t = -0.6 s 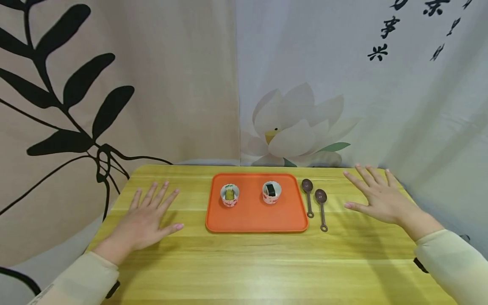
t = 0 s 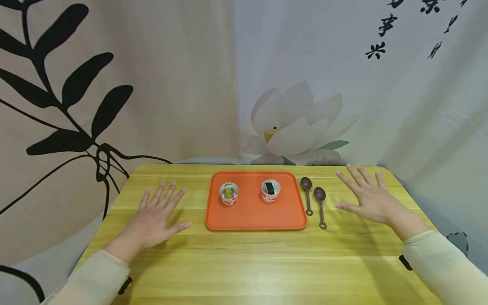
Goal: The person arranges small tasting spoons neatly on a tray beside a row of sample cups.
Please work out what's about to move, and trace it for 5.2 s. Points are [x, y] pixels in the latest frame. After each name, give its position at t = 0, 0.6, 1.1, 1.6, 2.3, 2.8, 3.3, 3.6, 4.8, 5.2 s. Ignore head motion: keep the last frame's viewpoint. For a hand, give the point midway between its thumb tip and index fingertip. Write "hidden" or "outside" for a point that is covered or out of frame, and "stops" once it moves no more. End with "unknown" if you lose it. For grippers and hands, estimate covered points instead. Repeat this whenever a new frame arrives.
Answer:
right hand: [332, 187] [325, 192] [316, 196] unknown

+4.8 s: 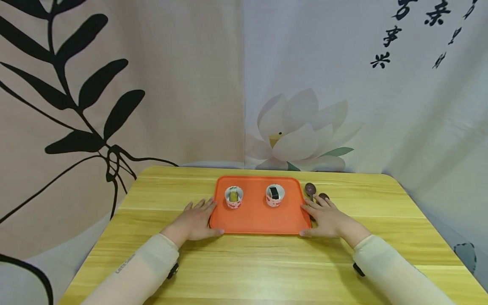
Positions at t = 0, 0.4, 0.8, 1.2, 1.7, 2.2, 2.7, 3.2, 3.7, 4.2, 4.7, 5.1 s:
right hand: [296, 217] [296, 217] [296, 218] [296, 218] [299, 218] [305, 216] [307, 209] [311, 206] [316, 206] [321, 209] [321, 213] [321, 214]

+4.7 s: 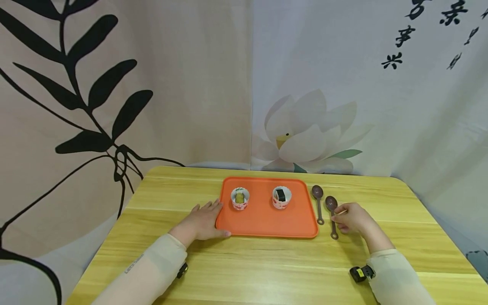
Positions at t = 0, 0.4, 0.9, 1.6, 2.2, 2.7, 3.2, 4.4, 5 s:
brown plastic spoon: [333, 217] [333, 217] [334, 217] [334, 218] [335, 218] [336, 216] [334, 212] [327, 206] [322, 205]
right hand: [329, 216] [328, 217] [328, 220] [329, 220] [330, 220] [331, 217] [329, 215] [322, 209] [316, 208]

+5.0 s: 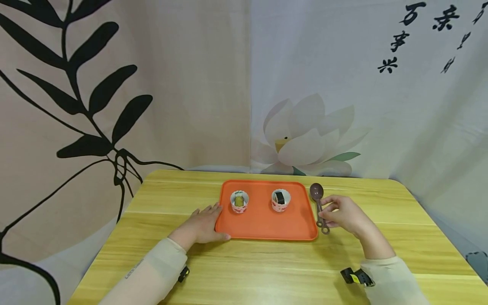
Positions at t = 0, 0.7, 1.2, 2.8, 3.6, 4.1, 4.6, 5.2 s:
brown plastic spoon: [320, 207] [313, 203] [304, 200] [278, 202] [269, 206] [265, 206] [261, 207] [259, 210]
right hand: [315, 210] [306, 205] [298, 202] [273, 204] [264, 207] [259, 208] [256, 209] [254, 212]

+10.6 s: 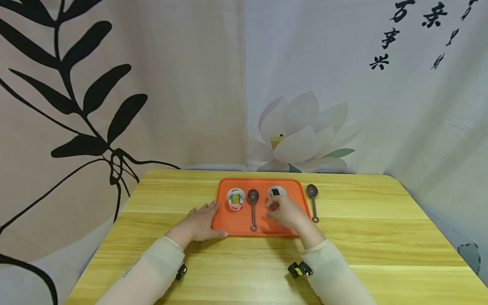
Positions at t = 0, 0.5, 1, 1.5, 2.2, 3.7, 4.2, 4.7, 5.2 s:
right hand: [260, 211] [266, 210] [274, 208] [280, 206] [291, 199] [305, 197] [307, 198] [309, 200] [308, 203]

